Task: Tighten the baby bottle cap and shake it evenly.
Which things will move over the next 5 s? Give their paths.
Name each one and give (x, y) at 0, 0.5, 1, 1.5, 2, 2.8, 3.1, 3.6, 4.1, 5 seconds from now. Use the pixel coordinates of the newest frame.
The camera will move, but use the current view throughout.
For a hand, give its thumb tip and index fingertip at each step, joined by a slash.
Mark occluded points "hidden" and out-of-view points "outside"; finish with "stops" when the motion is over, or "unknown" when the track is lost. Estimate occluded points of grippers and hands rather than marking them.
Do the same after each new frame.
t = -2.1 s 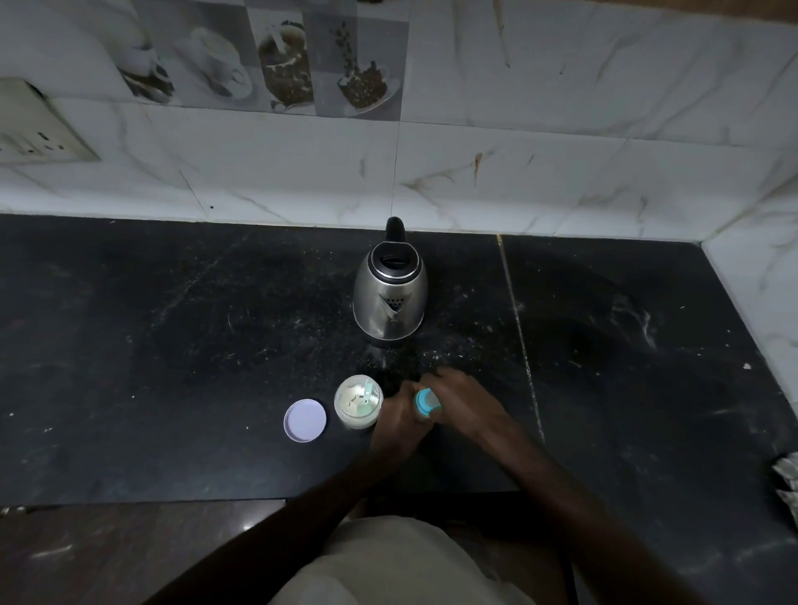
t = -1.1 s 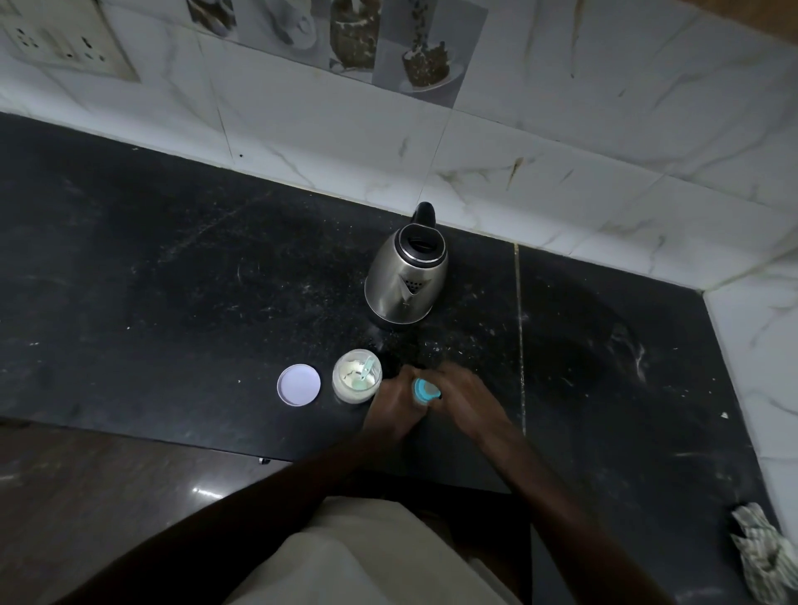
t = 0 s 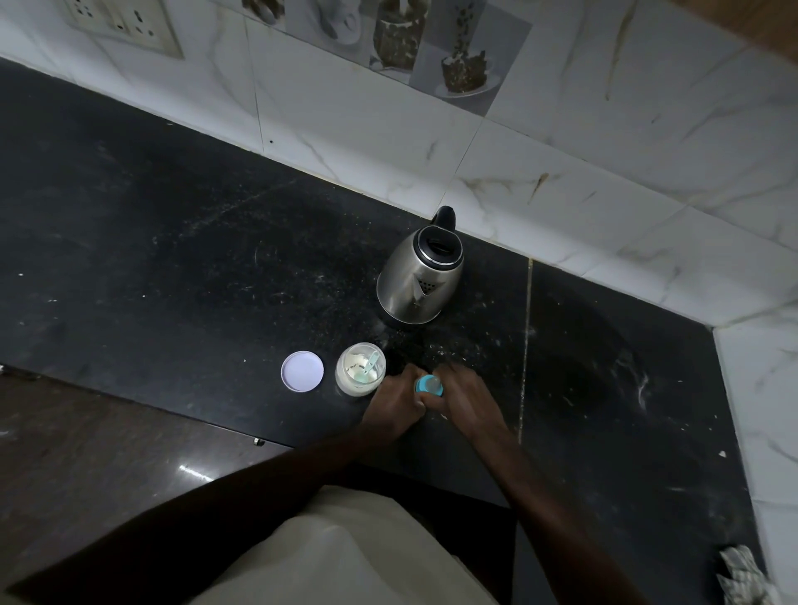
clear plastic bottle cap: hidden hidden hidden hidden hidden (455, 404) (454, 406) (473, 387) (459, 371) (433, 383)
right hand: (421, 399)/(437, 381) (430, 406)/(430, 384) (422, 402)/(425, 381) (419, 395)/(434, 374) (435, 386)/(445, 381) (446, 410)/(456, 425) (445, 427)/(465, 389) (464, 386)/(482, 381) (451, 376)/(471, 359) (435, 399)/(427, 371)

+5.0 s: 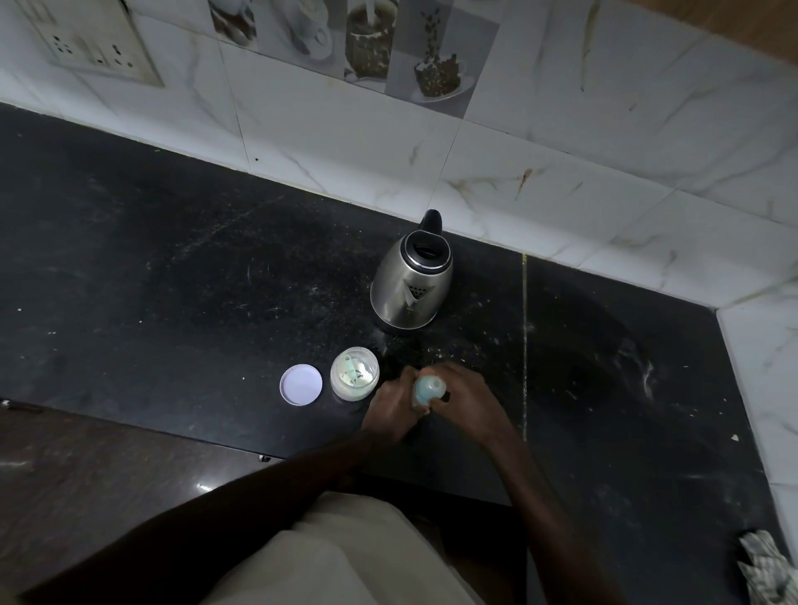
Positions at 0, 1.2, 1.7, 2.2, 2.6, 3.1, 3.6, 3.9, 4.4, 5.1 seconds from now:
baby bottle with blue collar: (425, 397) (419, 398) (423, 400) (426, 403) (425, 401) (422, 404) (420, 399) (419, 396) (424, 403) (442, 390)
clear plastic bottle cap: (430, 388) (424, 391) (427, 395) (429, 395) (427, 394) (424, 398) (425, 397) (426, 397) (426, 396) (454, 357)
left hand: (431, 403)/(416, 379) (426, 401)/(421, 378) (426, 408)/(432, 400) (443, 411)/(424, 390) (438, 411)/(424, 388) (438, 416)/(419, 384) (434, 411)/(419, 384) (429, 408)/(420, 388) (442, 412)/(423, 387) (460, 407)/(446, 378)
right hand: (433, 403)/(423, 376) (430, 421)/(425, 349) (427, 407)/(426, 378) (441, 407)/(438, 386) (435, 407)/(437, 382) (436, 407)/(428, 383) (429, 408)/(429, 384) (429, 399)/(435, 375) (437, 412)/(437, 388) (447, 395)/(475, 335)

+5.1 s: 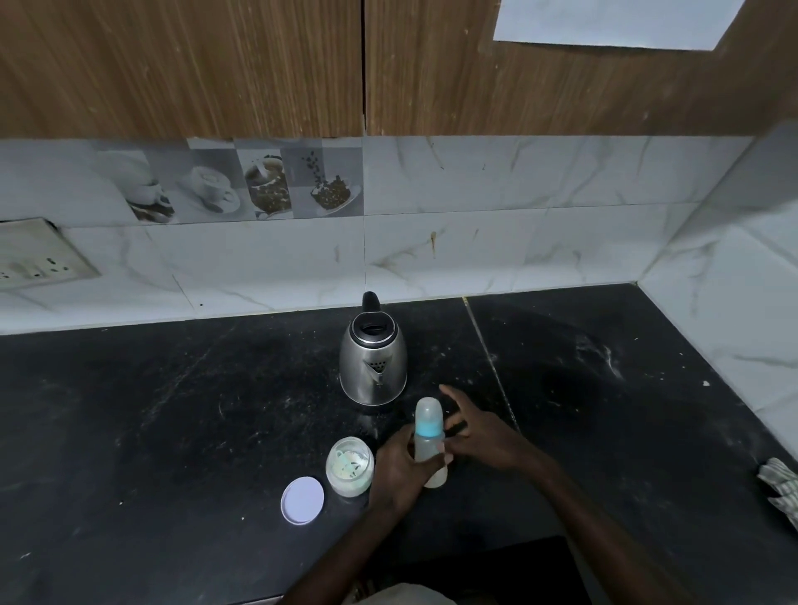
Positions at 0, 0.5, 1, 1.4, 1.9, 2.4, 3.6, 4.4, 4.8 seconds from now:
baby bottle with blue collar: (430, 445) (433, 442) (440, 420) (422, 429) (424, 427) (424, 403) (425, 399) (446, 409) (473, 386)
clear plastic bottle cap: (429, 410) (439, 406) (444, 382) (439, 394) (431, 385) (437, 368) (452, 366) (460, 368) (503, 348)
left hand: (451, 455)/(430, 433) (450, 452)/(435, 421) (373, 403)/(386, 394) (367, 401)/(397, 408) (403, 389)/(439, 404) (370, 389)/(405, 396) (370, 399)/(405, 401) (382, 386)/(415, 383) (390, 401)/(424, 394)
right hand: (436, 448)/(440, 383) (424, 448)/(440, 377) (426, 423)/(446, 358) (404, 435)/(443, 372) (408, 442)/(427, 360) (407, 413)/(445, 344) (405, 406)/(459, 346) (433, 421)/(465, 344) (457, 388)/(507, 327)

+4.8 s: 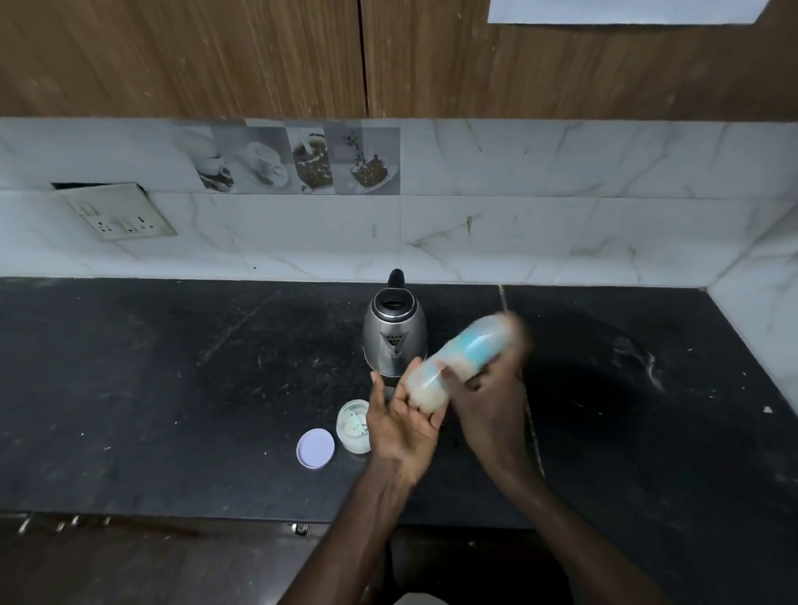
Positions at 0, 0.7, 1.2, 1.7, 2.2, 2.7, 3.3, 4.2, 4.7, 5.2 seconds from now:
baby bottle with blue collar: (458, 364) (431, 401) (435, 389) (430, 392) (508, 333) (466, 382) (499, 362) (483, 363) (461, 384) (520, 357)
clear plastic bottle cap: (493, 332) (446, 363) (452, 348) (449, 357) (552, 310) (493, 350) (540, 338) (519, 335) (491, 352) (563, 348)
left hand: (388, 370)/(425, 370) (385, 377)/(425, 370) (385, 375)/(422, 372) (389, 370)/(424, 367) (393, 377)/(431, 375) (400, 377)/(436, 378) (405, 375)/(442, 377) (399, 371)/(433, 373) (406, 370)/(439, 372) (396, 369)/(429, 371)
right hand: (442, 364)/(500, 313) (423, 419)/(447, 339) (427, 390)/(470, 323) (419, 411)/(451, 337) (480, 348)/(550, 298) (447, 391)/(503, 332) (486, 361)/(548, 328) (477, 355)/(529, 324) (456, 376)/(504, 335) (509, 346)/(565, 336)

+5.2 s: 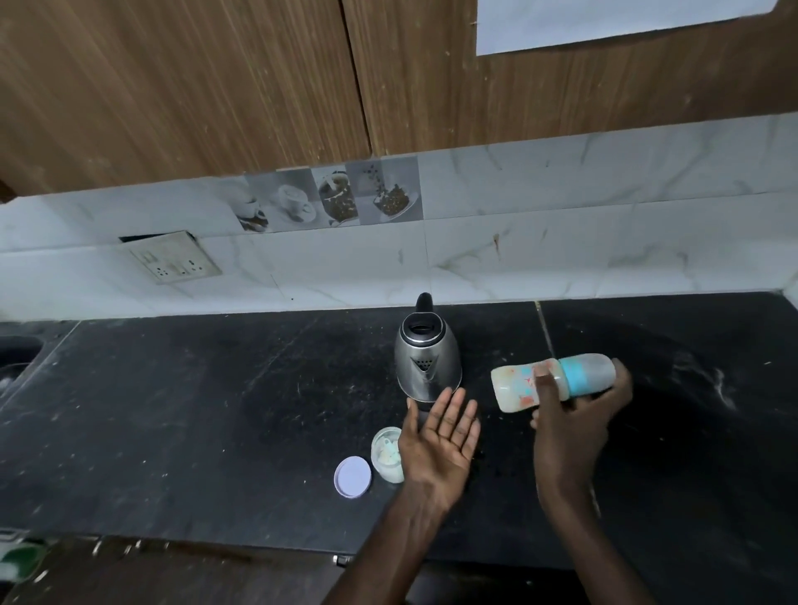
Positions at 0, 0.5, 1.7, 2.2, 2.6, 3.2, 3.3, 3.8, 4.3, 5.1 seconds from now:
baby bottle with blue collar: (550, 383) (506, 383) (534, 392) (554, 389) (523, 411) (476, 448) (498, 439) (532, 415) (516, 423) (485, 457)
clear plastic bottle cap: (597, 372) (539, 353) (577, 371) (602, 367) (565, 385) (502, 406) (533, 404) (571, 386) (549, 387) (509, 416)
left hand: (423, 397)/(459, 398) (432, 398)/(466, 402) (421, 408)/(459, 407) (424, 411)/(462, 410) (417, 424)/(456, 420) (424, 431)/(461, 432) (428, 431)/(467, 430) (431, 434)/(467, 433) (435, 426)/(472, 427) (437, 417)/(472, 417)
right hand: (536, 371)/(599, 358) (503, 372)/(549, 344) (521, 375)/(574, 350) (552, 374)/(605, 353) (519, 397)/(570, 364) (477, 429)/(511, 386) (491, 424)/(530, 388) (526, 401)/(575, 369) (516, 405)/(554, 371) (478, 444)/(515, 393)

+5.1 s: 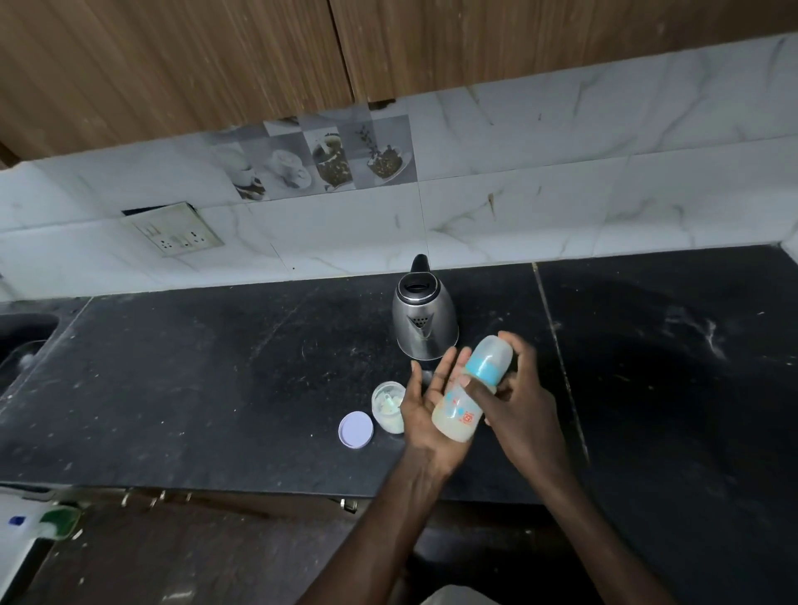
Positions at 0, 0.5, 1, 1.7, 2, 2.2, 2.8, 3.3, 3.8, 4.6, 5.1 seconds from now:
baby bottle with blue collar: (471, 390) (458, 387) (463, 368) (448, 378) (471, 364) (479, 361) (466, 369) (487, 359) (461, 378) (484, 327) (529, 317)
clear plastic bottle cap: (494, 353) (472, 346) (477, 333) (467, 339) (497, 328) (507, 327) (487, 331) (517, 324) (486, 340) (517, 294) (578, 299)
left hand: (429, 362)/(464, 363) (431, 356)/(467, 358) (428, 359)/(462, 361) (421, 366)/(467, 367) (409, 367)/(448, 367) (410, 367)/(447, 368) (424, 350)/(465, 346) (407, 360)/(444, 356) (416, 355)/(456, 349) (407, 348)/(443, 344) (400, 354)/(437, 346)
right hand: (465, 380)/(499, 332) (456, 413)/(475, 319) (459, 391)/(487, 305) (437, 386)/(468, 315) (469, 348)/(506, 315) (476, 343)/(516, 314) (456, 381)/(487, 311) (479, 357)/(528, 313) (448, 389)/(490, 322) (470, 333)/(533, 276) (506, 315)/(581, 285)

